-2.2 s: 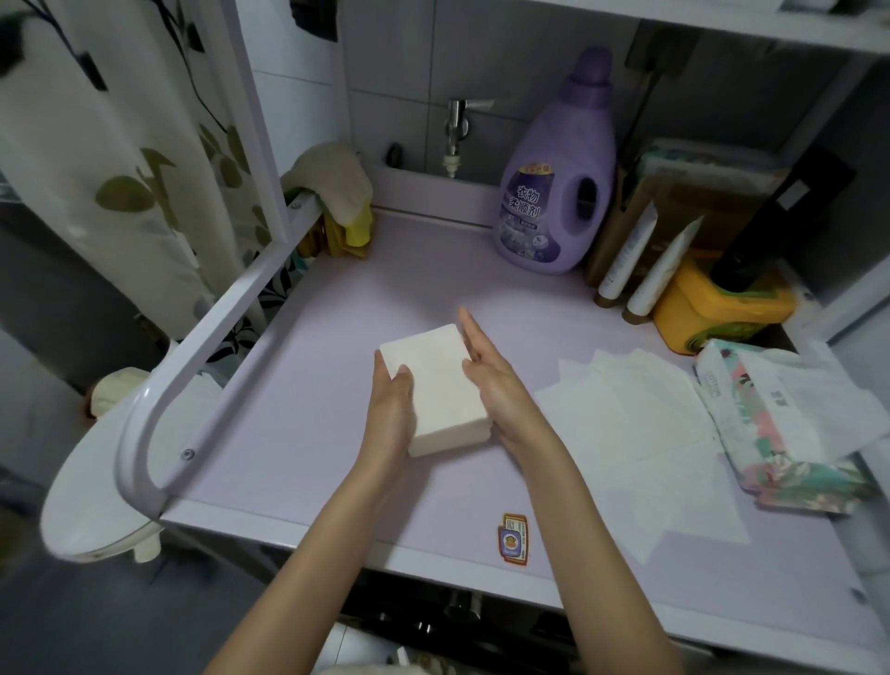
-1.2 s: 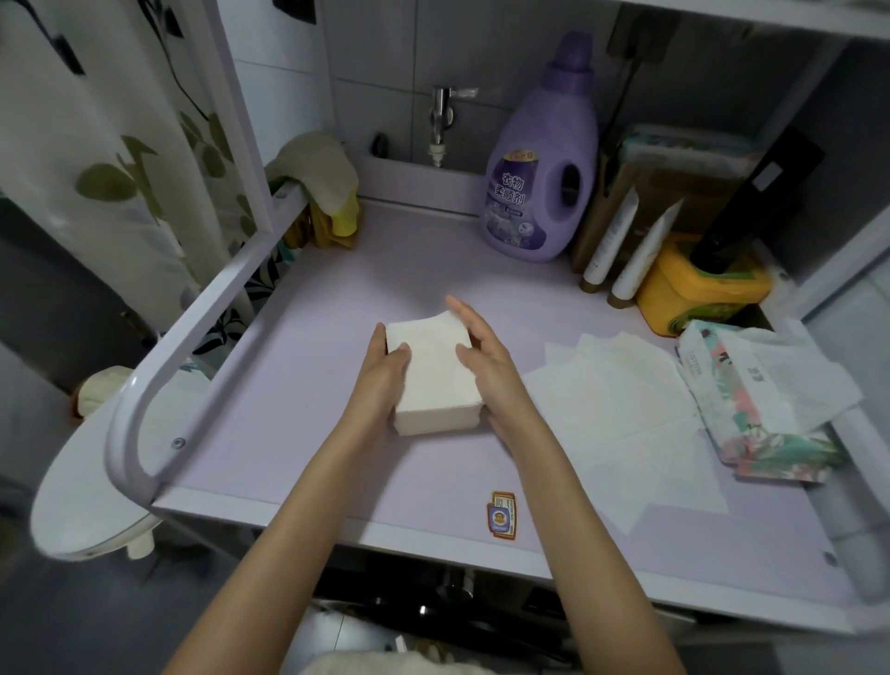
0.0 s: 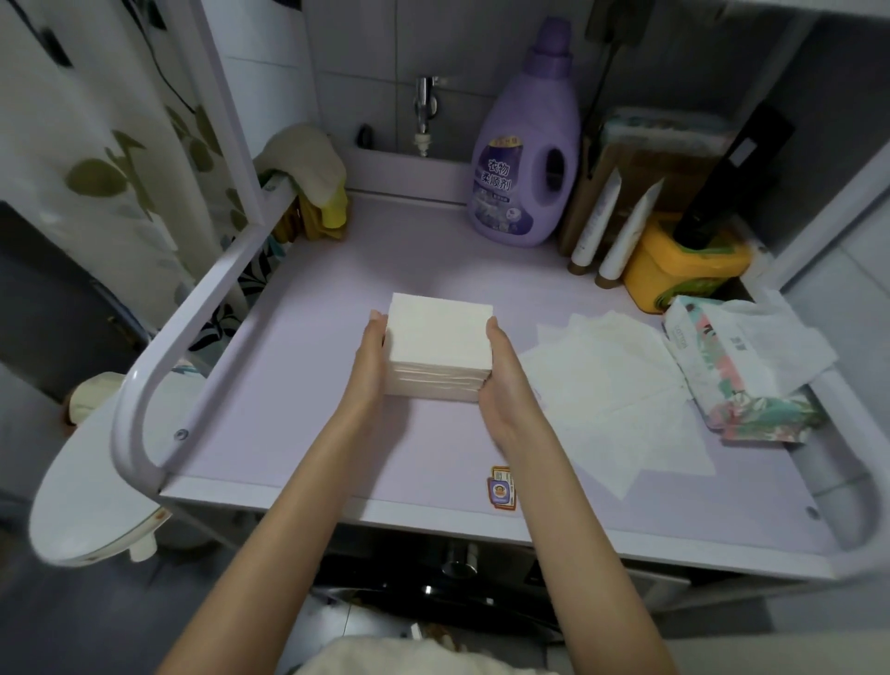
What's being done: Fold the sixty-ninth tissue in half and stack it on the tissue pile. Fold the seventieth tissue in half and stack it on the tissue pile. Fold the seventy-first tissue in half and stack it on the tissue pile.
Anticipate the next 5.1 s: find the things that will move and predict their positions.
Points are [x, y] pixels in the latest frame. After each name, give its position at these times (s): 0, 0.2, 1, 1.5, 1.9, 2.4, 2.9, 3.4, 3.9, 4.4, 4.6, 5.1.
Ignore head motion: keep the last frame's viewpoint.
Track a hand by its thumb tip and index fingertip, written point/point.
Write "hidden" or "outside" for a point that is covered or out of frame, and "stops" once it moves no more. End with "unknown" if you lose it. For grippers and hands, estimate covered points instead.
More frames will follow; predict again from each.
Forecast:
white tissue: hidden [605, 392] [607, 377] [614, 336] [588, 340] [538, 339] [478, 293] [443, 290] [435, 313] [440, 314] [441, 315] [452, 313]
left hand: [380, 312]/[426, 323] [388, 311]/[426, 325] [465, 366]/[471, 324] [532, 363]/[520, 290] [567, 362]/[556, 266] [511, 313]/[515, 289] [451, 284]/[445, 285] [415, 315]/[414, 308] [405, 329]/[392, 316] [407, 328]/[390, 311] [405, 329]/[384, 302] [435, 330]/[436, 302]
right hand: [482, 323]/[453, 329] [467, 315]/[462, 326] [565, 395]/[570, 371] [649, 342]/[630, 367] [666, 322]/[636, 308] [572, 333]/[574, 314] [534, 299]/[539, 298] [491, 318]/[497, 322] [476, 341]/[486, 350] [477, 342]/[485, 349] [475, 344]/[486, 347] [456, 343]/[478, 304]

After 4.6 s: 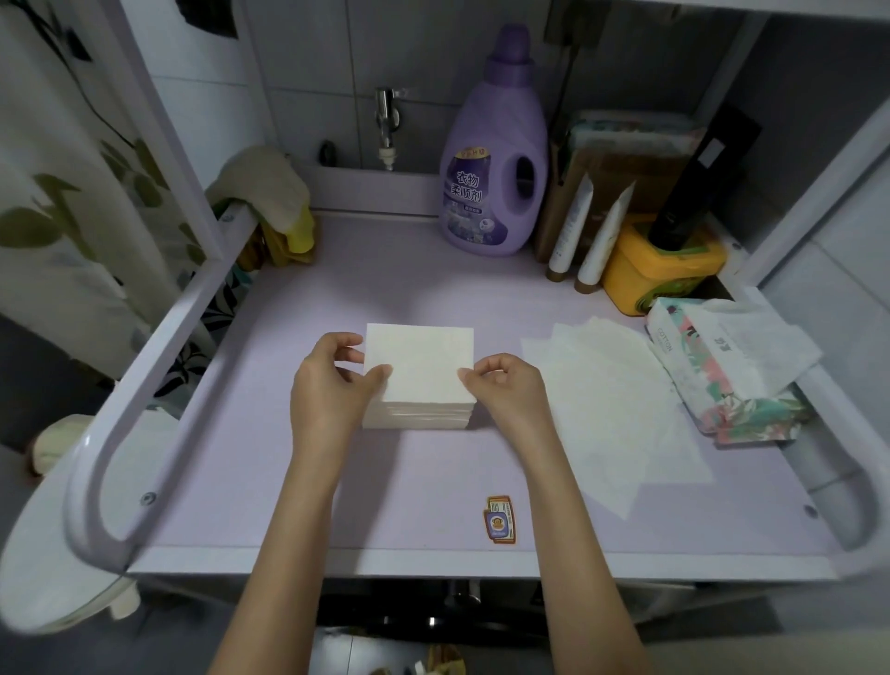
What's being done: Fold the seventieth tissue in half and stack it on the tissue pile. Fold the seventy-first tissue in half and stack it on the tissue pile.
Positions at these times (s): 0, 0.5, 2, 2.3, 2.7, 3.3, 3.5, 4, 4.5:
white tissue: hidden [604, 408] [553, 409] [506, 377] [462, 368] [421, 363] stops
left hand: [385, 361]/[360, 334] [416, 361]/[415, 327] [524, 373]/[537, 360] [479, 351]/[482, 344] [407, 341]/[410, 341] [374, 362]/[363, 344] stops
right hand: [460, 369]/[471, 371] [440, 371]/[459, 326] [622, 347]/[635, 307] [543, 362]/[544, 353] [507, 323]/[508, 327] [465, 358]/[477, 341] [464, 356]/[477, 340] [465, 361]/[481, 336] [470, 359]/[476, 335]

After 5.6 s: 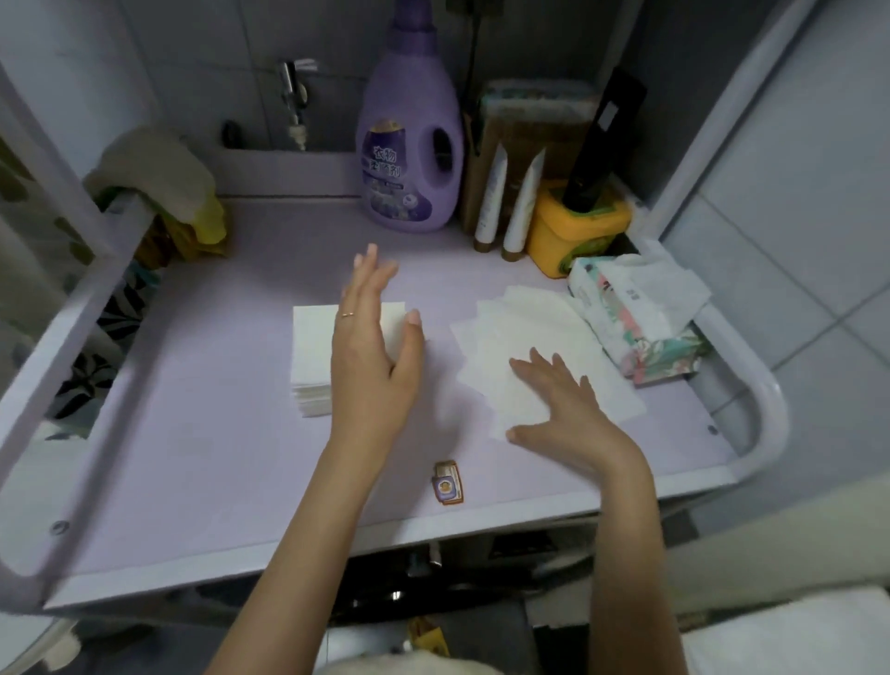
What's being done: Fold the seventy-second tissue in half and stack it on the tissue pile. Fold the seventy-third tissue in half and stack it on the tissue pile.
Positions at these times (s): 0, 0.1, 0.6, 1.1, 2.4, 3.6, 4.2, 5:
white tissue: [549, 365] [549, 365] [583, 380] [540, 380] [352, 312] [336, 337] [354, 340] [354, 340]
left hand: [408, 308]/[397, 264] [438, 320]/[435, 280] [540, 379]/[540, 327] [511, 358]/[520, 310] [344, 326]/[328, 296] [311, 346]/[280, 319] [283, 316]/[283, 313] [347, 303]/[337, 271]
right hand: [506, 431]/[507, 357] [532, 448]/[529, 390] [603, 371]/[600, 380] [634, 327]/[594, 320] [418, 279]/[426, 284] [393, 334]/[404, 314] [393, 300]/[391, 301] [515, 433]/[520, 410]

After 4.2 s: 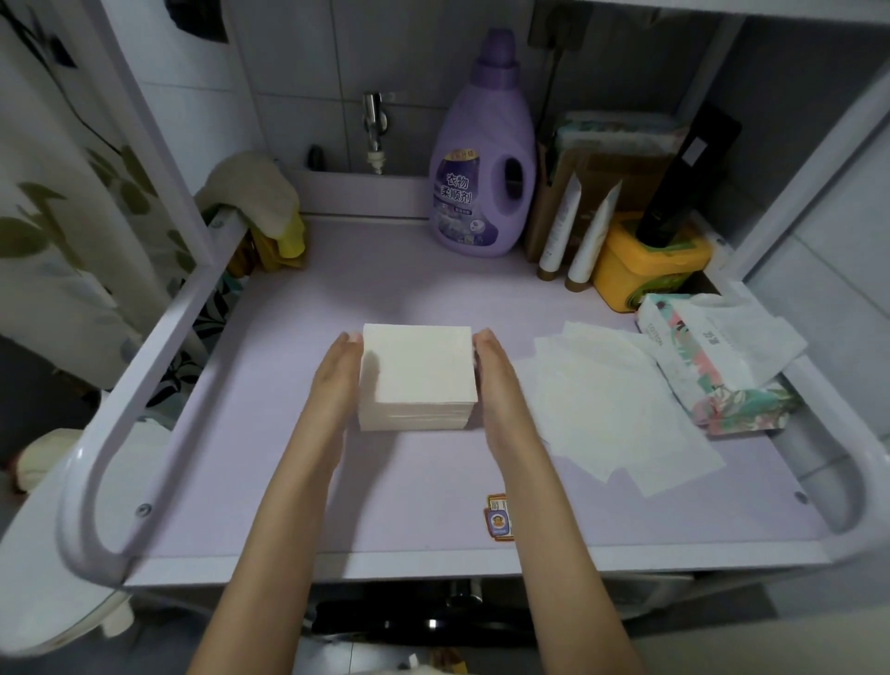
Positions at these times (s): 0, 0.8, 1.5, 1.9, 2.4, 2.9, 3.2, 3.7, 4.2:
white tissue: [612, 404] [612, 404] [629, 384] [611, 411] [579, 414] [515, 365] [473, 359] [438, 335] [425, 354]
left hand: [359, 333]/[357, 329] [423, 328]/[416, 296] [534, 377]/[541, 354] [592, 462]/[563, 339] [545, 385]/[557, 339] [482, 349]/[486, 344] [444, 339]/[443, 328] [404, 348]/[404, 324] [372, 352]/[374, 355]
right hand: [464, 326]/[458, 326] [576, 474]/[583, 450] [663, 398]/[672, 408] [662, 385]/[654, 379] [627, 397]/[641, 340] [552, 356]/[554, 346] [487, 350]/[490, 332] [464, 334]/[463, 337] [452, 339]/[463, 371]

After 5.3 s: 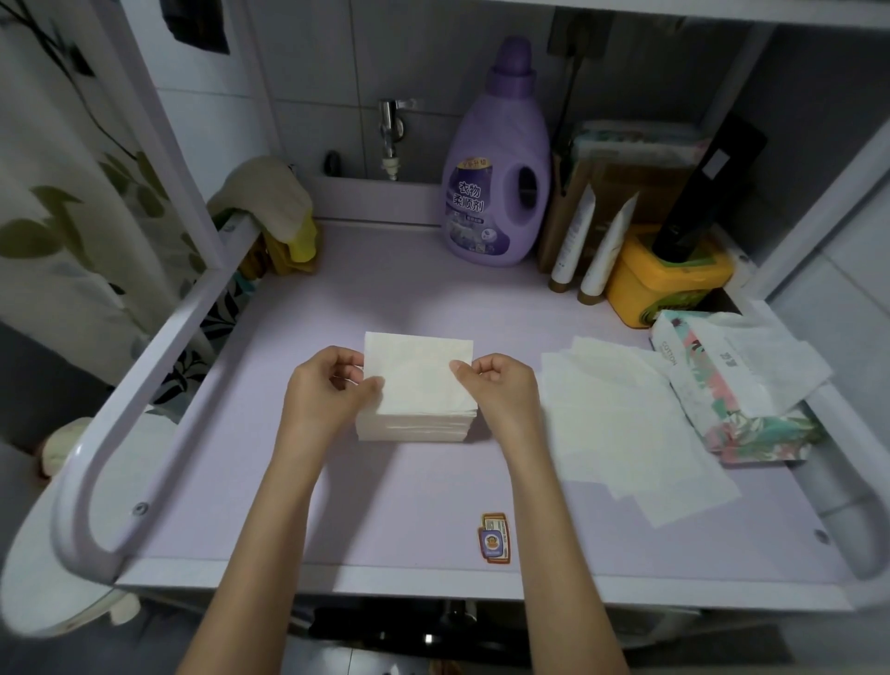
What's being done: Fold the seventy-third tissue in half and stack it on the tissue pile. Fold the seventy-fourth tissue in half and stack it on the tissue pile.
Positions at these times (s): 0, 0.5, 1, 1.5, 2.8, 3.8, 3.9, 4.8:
white tissue: [419, 373] [433, 387] [433, 387] [433, 387] [433, 387] hidden hidden hidden
white tissue: hidden [621, 418] [621, 418] [621, 418] [578, 417] [452, 439] [448, 435] [414, 380]
left hand: [376, 378]/[367, 366] [424, 373]/[427, 334] [449, 380]/[452, 336] [530, 408]/[547, 389] [562, 395]/[549, 327] [428, 381]/[426, 379] [429, 389]/[424, 359] [364, 380]/[351, 363]
right hand: [451, 361]/[467, 380] [434, 367]/[431, 319] [549, 422]/[582, 367] [621, 453]/[612, 427] [700, 391]/[643, 365] [513, 382]/[520, 395] [517, 372]/[518, 391] [456, 363]/[468, 387]

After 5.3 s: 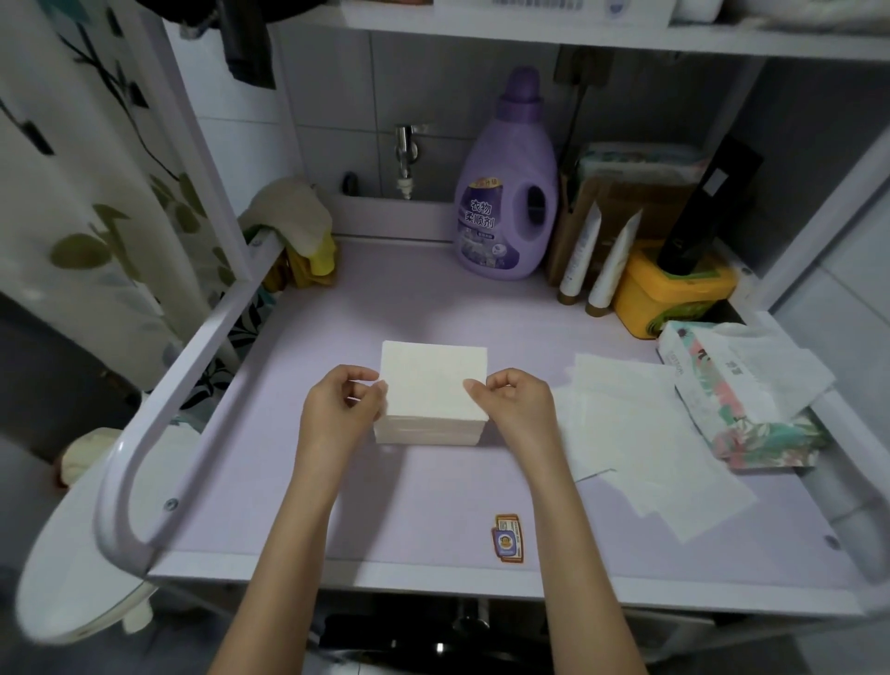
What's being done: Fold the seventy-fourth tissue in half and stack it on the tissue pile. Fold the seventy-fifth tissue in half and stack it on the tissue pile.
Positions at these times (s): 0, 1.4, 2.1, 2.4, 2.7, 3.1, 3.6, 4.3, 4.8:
white tissue: [432, 380] [459, 381] [459, 381] [459, 381] [459, 381] [459, 381] hidden hidden hidden
white tissue: [640, 431] [640, 431] [637, 432] [655, 474] [652, 475] [595, 452] [459, 414] [451, 341] [437, 364]
left hand: [376, 383]/[377, 377] [512, 369]/[528, 369] [557, 409]/[578, 382] [613, 476]/[612, 400] [579, 467]/[590, 435] [543, 431]/[554, 359] [416, 377]/[417, 361] [413, 349]/[402, 341] [386, 369]/[381, 384]
right hand: [465, 379]/[483, 393] [596, 464]/[606, 419] [645, 442]/[642, 445] [669, 418]/[661, 423] [679, 414]/[676, 413] [645, 384]/[647, 366] [494, 383]/[492, 383] [485, 330]/[479, 337] [471, 354]/[492, 387]

